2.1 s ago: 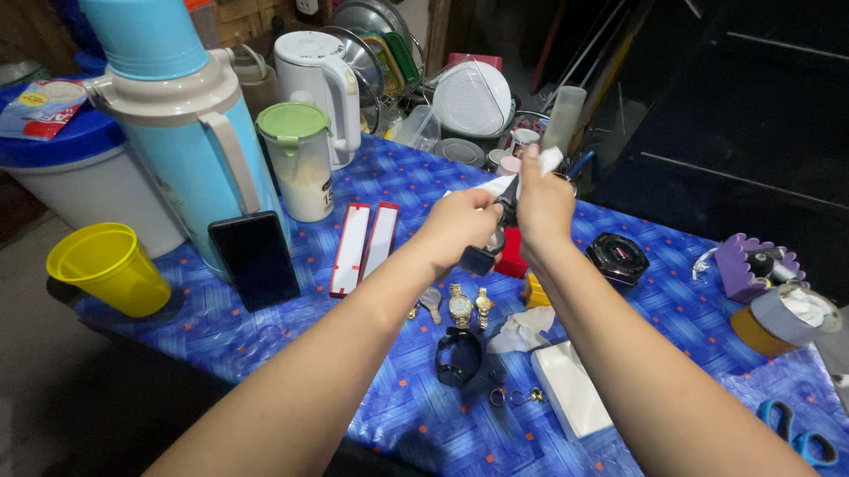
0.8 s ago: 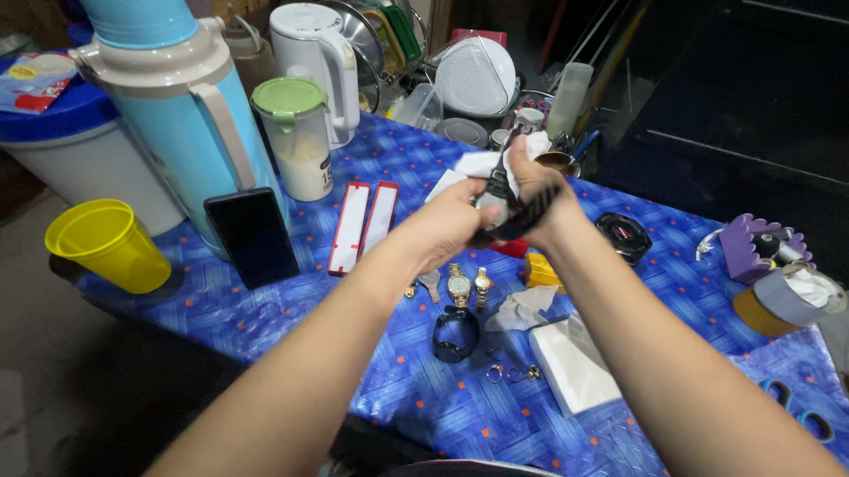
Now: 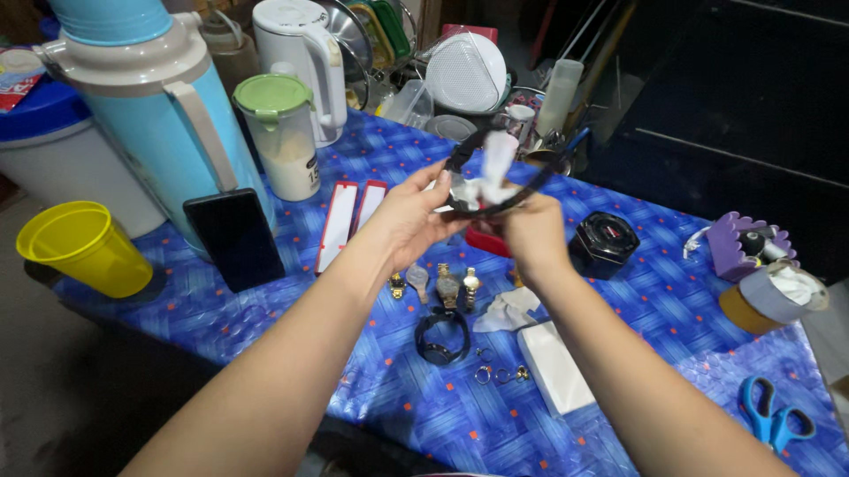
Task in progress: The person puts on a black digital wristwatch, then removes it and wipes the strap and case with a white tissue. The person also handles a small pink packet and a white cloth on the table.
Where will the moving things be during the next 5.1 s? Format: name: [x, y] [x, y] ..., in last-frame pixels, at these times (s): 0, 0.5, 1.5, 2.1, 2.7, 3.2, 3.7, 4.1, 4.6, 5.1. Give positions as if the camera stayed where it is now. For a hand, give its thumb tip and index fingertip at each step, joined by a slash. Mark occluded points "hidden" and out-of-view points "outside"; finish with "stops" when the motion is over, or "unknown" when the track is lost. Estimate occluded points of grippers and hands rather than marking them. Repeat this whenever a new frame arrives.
black digital wristwatch: [478, 192] [459, 192] [456, 211] [467, 190] [508, 215] [488, 215] [486, 215] [496, 205] [503, 210] [503, 208]
crumpled white tissue: [488, 175] [456, 190] [493, 207] [582, 279] [576, 291] stops
left hand: [446, 177]/[458, 168] [434, 174]/[453, 182] [456, 183]/[460, 192] [469, 162]/[465, 177] [503, 190]/[493, 179] [485, 161]/[493, 153] [495, 165]/[501, 160] [503, 160]/[515, 164] [510, 162]/[513, 170] [497, 164]/[502, 169]
right hand: [484, 204]/[478, 193] [492, 214]/[474, 201] [482, 227]/[476, 214] [568, 287]/[577, 286] [558, 184]/[552, 165] [536, 183]/[524, 168] [524, 184]/[515, 169] [531, 182]/[524, 173] [540, 184]/[536, 192] [542, 198]/[542, 189]

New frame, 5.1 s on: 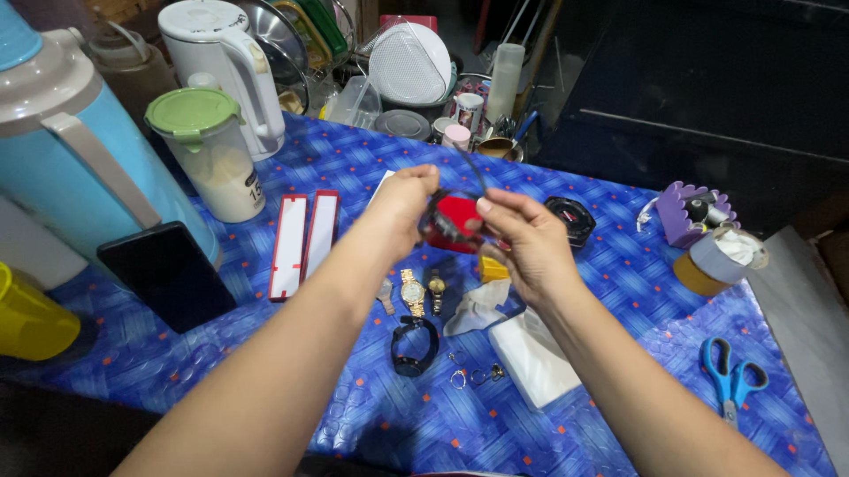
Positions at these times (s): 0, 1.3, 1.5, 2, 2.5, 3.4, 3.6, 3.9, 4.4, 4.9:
black digital wristwatch: [451, 216] [489, 196] [483, 197] [488, 230] [488, 214] [472, 237] [481, 238] [478, 227] [478, 227] [484, 217]
left hand: [439, 170]/[445, 173] [483, 233]/[468, 221] [492, 225]/[450, 163] [496, 230]/[481, 209] [486, 206]/[483, 206] [451, 190]/[460, 189] [457, 194]/[465, 202] [450, 183]/[462, 185] [455, 187]/[461, 202] [470, 198]/[469, 193]
right hand: [487, 203]/[486, 192] [514, 206]/[517, 202] [527, 198]/[521, 198] [513, 198]/[507, 203] [504, 188]/[500, 192] [473, 209]/[463, 204] [480, 215]/[475, 208] [483, 217]/[479, 208] [475, 210]/[484, 209] [488, 199]/[484, 187]

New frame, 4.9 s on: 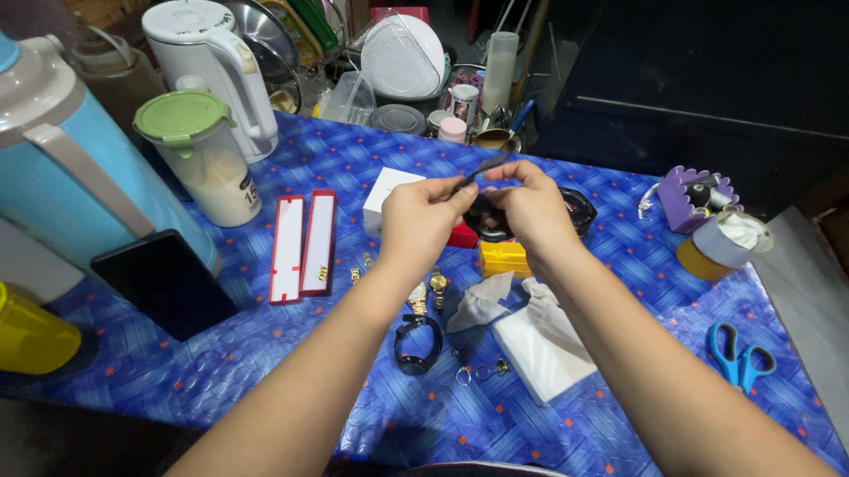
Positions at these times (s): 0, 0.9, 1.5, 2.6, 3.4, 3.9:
black digital wristwatch: [486, 209] [489, 191] [459, 204] [478, 225] [499, 219] [505, 223]
left hand: [471, 191]/[470, 186] [476, 212]/[467, 202] [467, 191]/[475, 177] [492, 213]/[492, 194] [503, 185]/[495, 192] [499, 178]/[503, 189]
right hand: [489, 191]/[485, 179] [544, 168]/[513, 177] [494, 153]/[487, 182] [482, 173]/[488, 189] [508, 186]/[481, 193] [509, 195]/[494, 194]

